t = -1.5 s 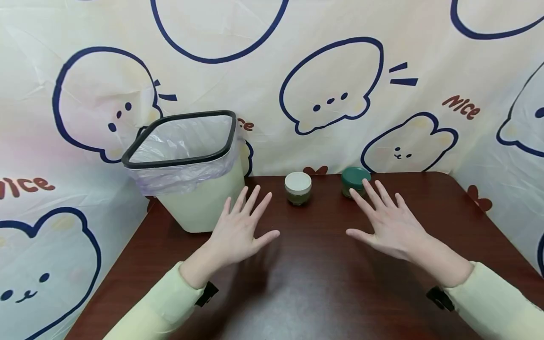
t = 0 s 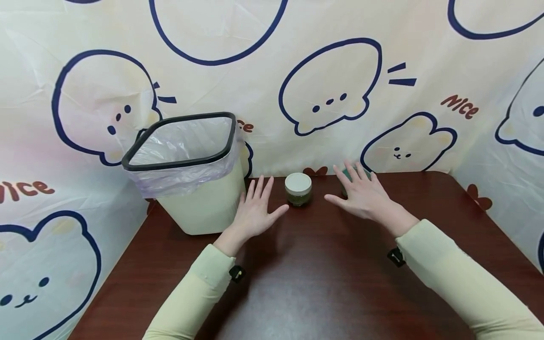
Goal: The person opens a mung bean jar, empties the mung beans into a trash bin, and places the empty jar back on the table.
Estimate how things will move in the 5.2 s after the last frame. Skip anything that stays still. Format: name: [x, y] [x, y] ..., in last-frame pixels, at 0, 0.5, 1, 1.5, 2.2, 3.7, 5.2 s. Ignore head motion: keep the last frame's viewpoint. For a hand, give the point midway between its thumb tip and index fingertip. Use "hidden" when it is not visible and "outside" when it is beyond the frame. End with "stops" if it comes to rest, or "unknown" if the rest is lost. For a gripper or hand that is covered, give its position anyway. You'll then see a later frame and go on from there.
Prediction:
clear ribbed mung bean jar: [298, 195] [298, 195] [298, 195] [298, 195] [298, 195] [314, 190] [310, 199]
white round jar lid: [298, 182] [298, 182] [298, 182] [296, 183] [301, 182] [326, 177] [323, 189]
right hand: [325, 180] [304, 175] [288, 176] [283, 180] [289, 179] [312, 174] [315, 184]

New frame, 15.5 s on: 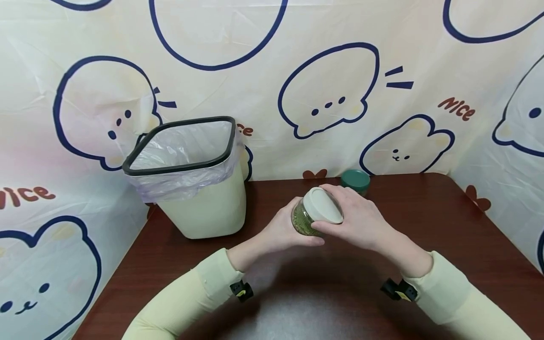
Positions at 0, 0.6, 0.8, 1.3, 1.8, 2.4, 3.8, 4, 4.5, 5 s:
clear ribbed mung bean jar: [309, 216] [308, 218] [309, 219] [308, 221] [307, 219] [308, 219] [298, 218] stops
white round jar lid: [323, 206] [324, 209] [324, 210] [323, 211] [322, 210] [323, 210] [337, 198] [337, 204] [327, 223] [328, 228]
left hand: [314, 220] [314, 221] [313, 223] [312, 226] [311, 223] [312, 224] [297, 225] stops
right hand: [312, 205] [310, 207] [310, 205] [309, 212] [309, 202] [308, 209] [327, 196] [326, 202] [317, 222] [316, 228]

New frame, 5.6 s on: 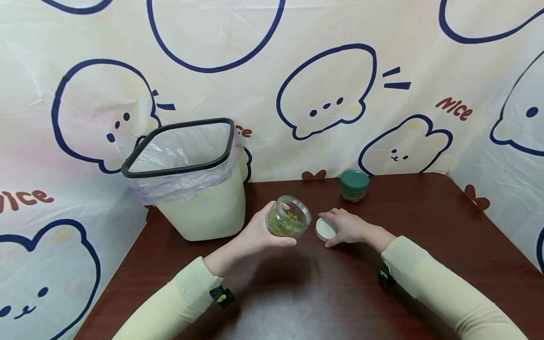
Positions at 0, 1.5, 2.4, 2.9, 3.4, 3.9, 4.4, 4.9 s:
clear ribbed mung bean jar: [288, 218] [215, 183] [156, 150] [145, 139] [139, 122] [140, 106] [134, 80] [137, 71]
left hand: [287, 224] [216, 188] [163, 155] [151, 146] [147, 130] [147, 115] [140, 90] [139, 82]
right hand: [316, 229] [264, 172] [219, 169] [201, 168] stops

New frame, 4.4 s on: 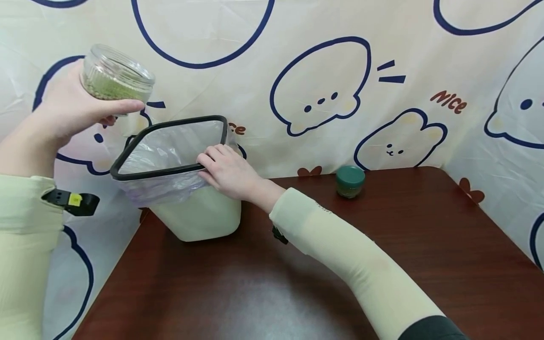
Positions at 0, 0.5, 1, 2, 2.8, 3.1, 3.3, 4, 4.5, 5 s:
clear ribbed mung bean jar: [117, 77] [120, 67] [127, 75] [147, 94] [146, 108] [147, 109] [145, 108] [146, 111] stops
left hand: [125, 88] [124, 79] [126, 84] [143, 96] [137, 112] [140, 113] [136, 110] [137, 114] stops

